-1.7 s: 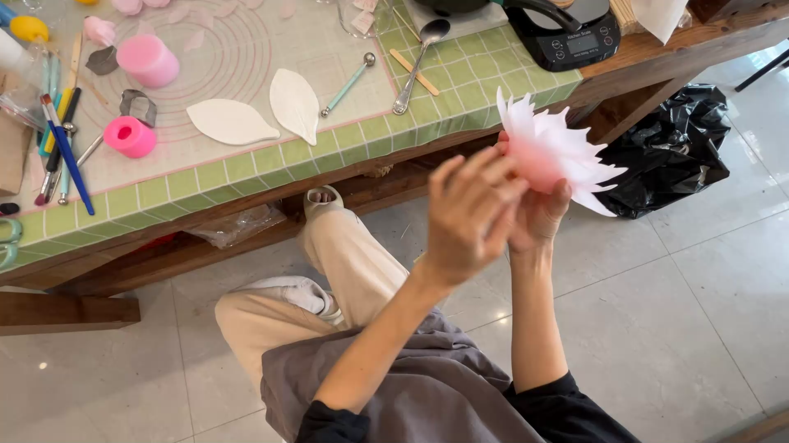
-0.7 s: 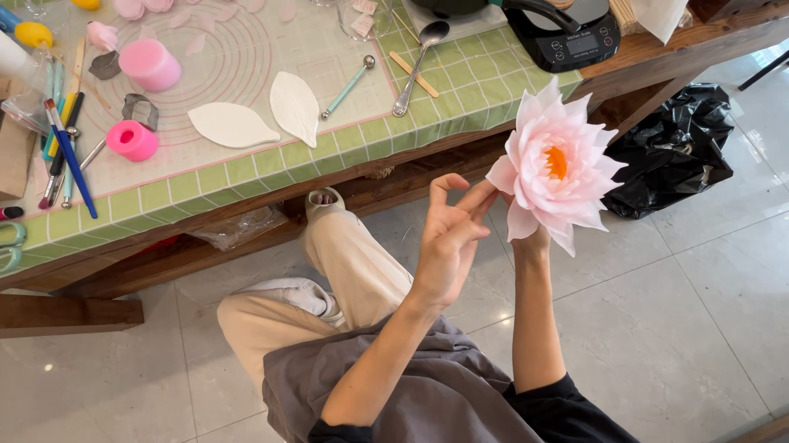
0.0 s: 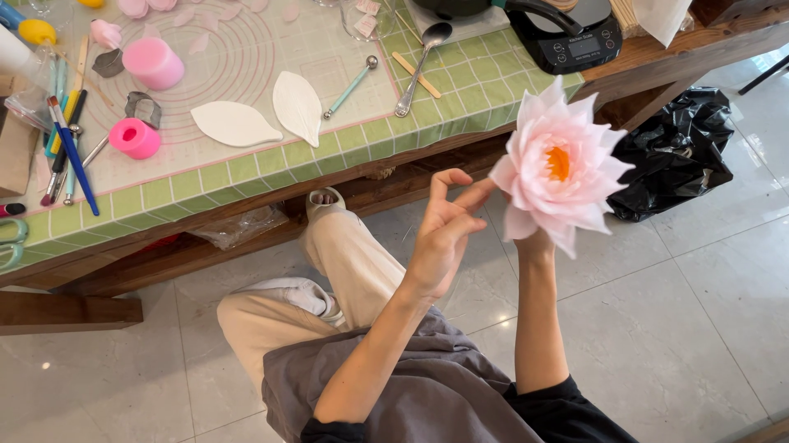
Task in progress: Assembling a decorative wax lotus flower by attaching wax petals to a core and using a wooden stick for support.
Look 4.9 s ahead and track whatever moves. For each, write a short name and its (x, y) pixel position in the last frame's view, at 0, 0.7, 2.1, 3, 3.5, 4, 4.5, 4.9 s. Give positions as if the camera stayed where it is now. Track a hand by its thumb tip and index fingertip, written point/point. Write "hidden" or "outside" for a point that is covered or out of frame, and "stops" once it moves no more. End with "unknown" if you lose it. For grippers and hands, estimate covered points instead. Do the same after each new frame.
pink wax lotus flower on a stick: (558, 166) (569, 147) (595, 132) (583, 138) (587, 136) (581, 126) stops
thin wooden skewer: (402, 21) (402, 21) outside outside outside outside (550, 36) (551, 50)
left hand: (479, 225)/(468, 183) (375, 71)/(382, 68) (384, 54)/(392, 52) outside outside outside (453, 45)/(448, 52) (464, 53)/(459, 61)
right hand: (509, 178)/(542, 148) (558, 173)/(548, 121) (606, 167)/(541, 115) (593, 163)/(538, 121) (596, 163)/(541, 120) (603, 152)/(531, 115) (588, 157)/(526, 116) (590, 161)/(526, 117)

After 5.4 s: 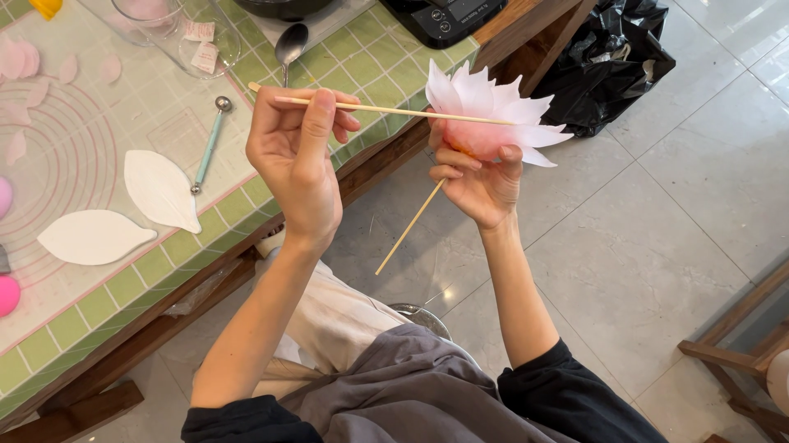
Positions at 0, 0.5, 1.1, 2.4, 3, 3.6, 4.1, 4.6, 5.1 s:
pink wax lotus flower on a stick: (488, 117) (492, 117) (496, 116) (457, 166) (451, 167) (450, 169) (499, 127) (524, 141) (450, 146)
thin wooden skewer: (392, 111) (391, 112) (263, 28) (236, 13) (236, 13) (236, 13) (236, 13) (206, 5) (183, 108)
left hand: (321, 97)/(321, 106) (319, 98)/(319, 100) (193, 50)/(197, 50) (427, 220)/(330, 123) (420, 221)/(320, 121) (400, 210)/(325, 90) (337, 59)/(328, 24) (262, 6)/(262, 4) (223, 139)/(222, 129)
right hand: (507, 151)/(436, 110) (523, 147)/(437, 114) (529, 140)/(443, 114) (459, 180)/(441, 139) (431, 200)/(435, 133) (482, 183)/(488, 142) (517, 176)/(505, 145) (516, 169)/(524, 135) (444, 186)/(464, 139)

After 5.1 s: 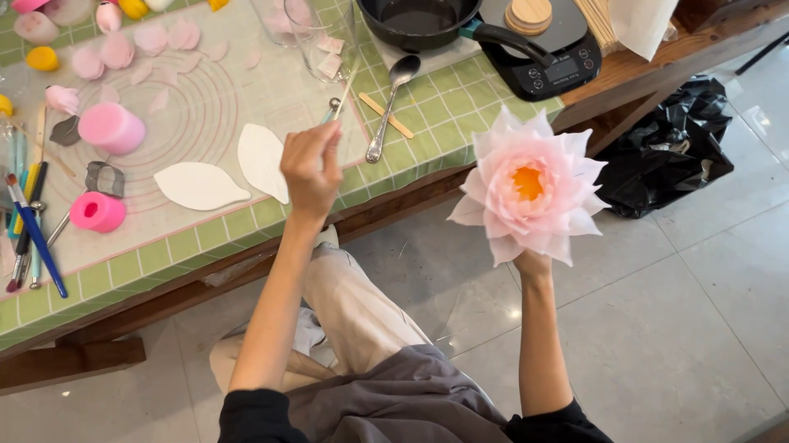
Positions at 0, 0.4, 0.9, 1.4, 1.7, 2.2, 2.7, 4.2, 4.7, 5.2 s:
pink wax lotus flower on a stick: (529, 186) (518, 201) (492, 245) (622, 206) (612, 191) (548, 179) (512, 217) hidden hidden hidden
left hand: (337, 132)/(339, 123) (345, 147)/(358, 108) (402, 167)/(460, 155) (535, 235)/(570, 139) (567, 263)/(549, 159) (509, 264)/(528, 173) (463, 244)/(497, 179) (183, 50)/(182, 38) unknown
right hand: (517, 220)/(542, 183) (498, 226)/(527, 190) (526, 208)/(511, 220) (606, 258)/(582, 171) (584, 232)/(574, 148) (541, 227)/(557, 174) (501, 230)/(526, 190) unknown

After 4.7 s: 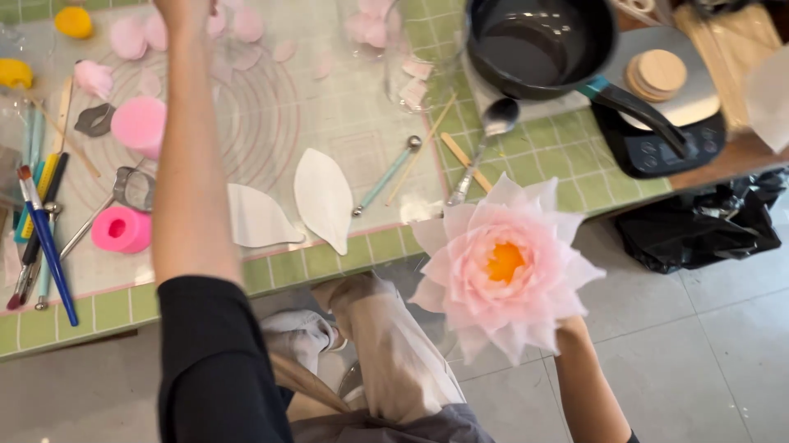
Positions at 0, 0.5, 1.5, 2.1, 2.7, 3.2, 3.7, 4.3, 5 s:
pale pink wax petal: hidden outside (492, 63) (525, 23) (548, 96) (555, 297) (507, 262) (495, 255) (491, 258)

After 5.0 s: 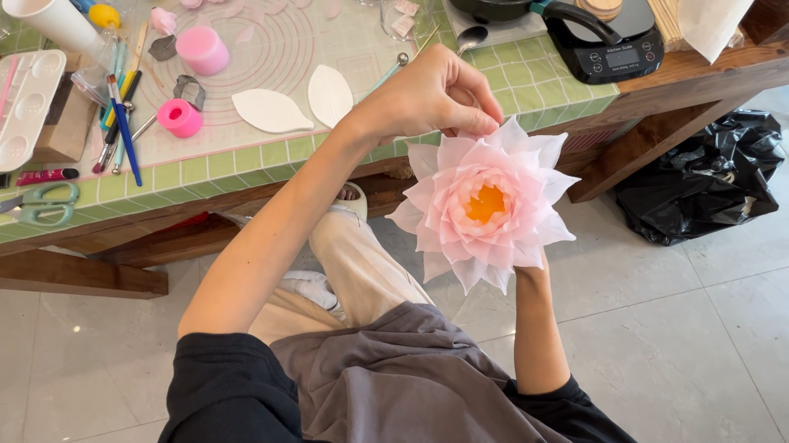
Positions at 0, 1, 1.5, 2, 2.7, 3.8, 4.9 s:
pink wax lotus flower on a stick: (485, 204) (399, 204) (283, 273) (220, 311) (242, 280) (306, 194) (333, 173)
left hand: (494, 122)/(497, 117) (343, 216)/(354, 188) (214, 321)/(196, 280) (142, 382)/(112, 346) (169, 332)/(151, 301) (347, 269)/(326, 242) (407, 250)/(396, 223)
right hand: (495, 199)/(510, 160) (401, 235)/(412, 191) (305, 298)/(287, 236) (260, 322)/(238, 270) (270, 304)/(253, 254) (284, 223)/(289, 177) (298, 198)/(309, 156)

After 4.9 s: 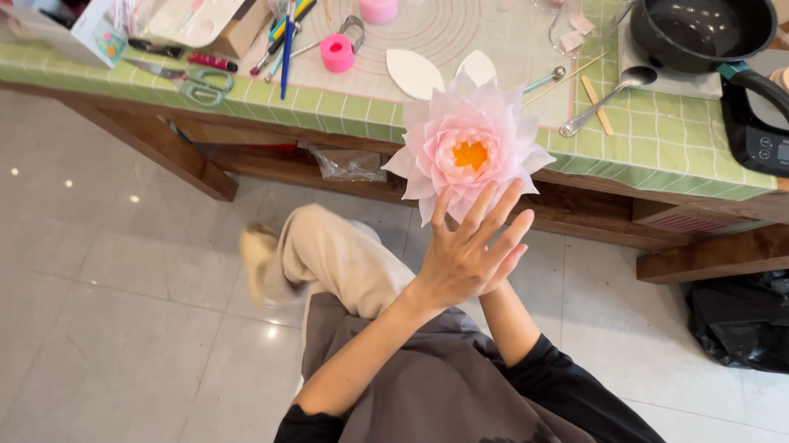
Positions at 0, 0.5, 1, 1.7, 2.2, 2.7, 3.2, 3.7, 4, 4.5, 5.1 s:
pink wax lotus flower on a stick: (469, 150) (465, 108) (453, 66) (394, 140) (393, 157) (388, 184) (408, 165) (447, 126) (444, 133) (454, 135) (453, 136)
left hand: (519, 245)/(524, 215) (403, 158)/(382, 117) (444, 125)/(425, 59) (380, 204)/(356, 147) (374, 225)/(350, 173) (366, 224)/(348, 161) (374, 204)/(368, 126) (372, 174)/(349, 132) (422, 199)/(353, 136) (414, 189)/(347, 138) (439, 213)/(353, 139)
right hand: (426, 162)/(454, 127) (434, 129)/(467, 97) (415, 101)/(461, 60) (388, 176)/(394, 131) (379, 203)/(388, 155) (399, 218)/(401, 168) (412, 205)/(423, 158) (414, 158)/(437, 123) (410, 163)/(431, 127) (421, 165)/(443, 131) (420, 163)/(431, 128)

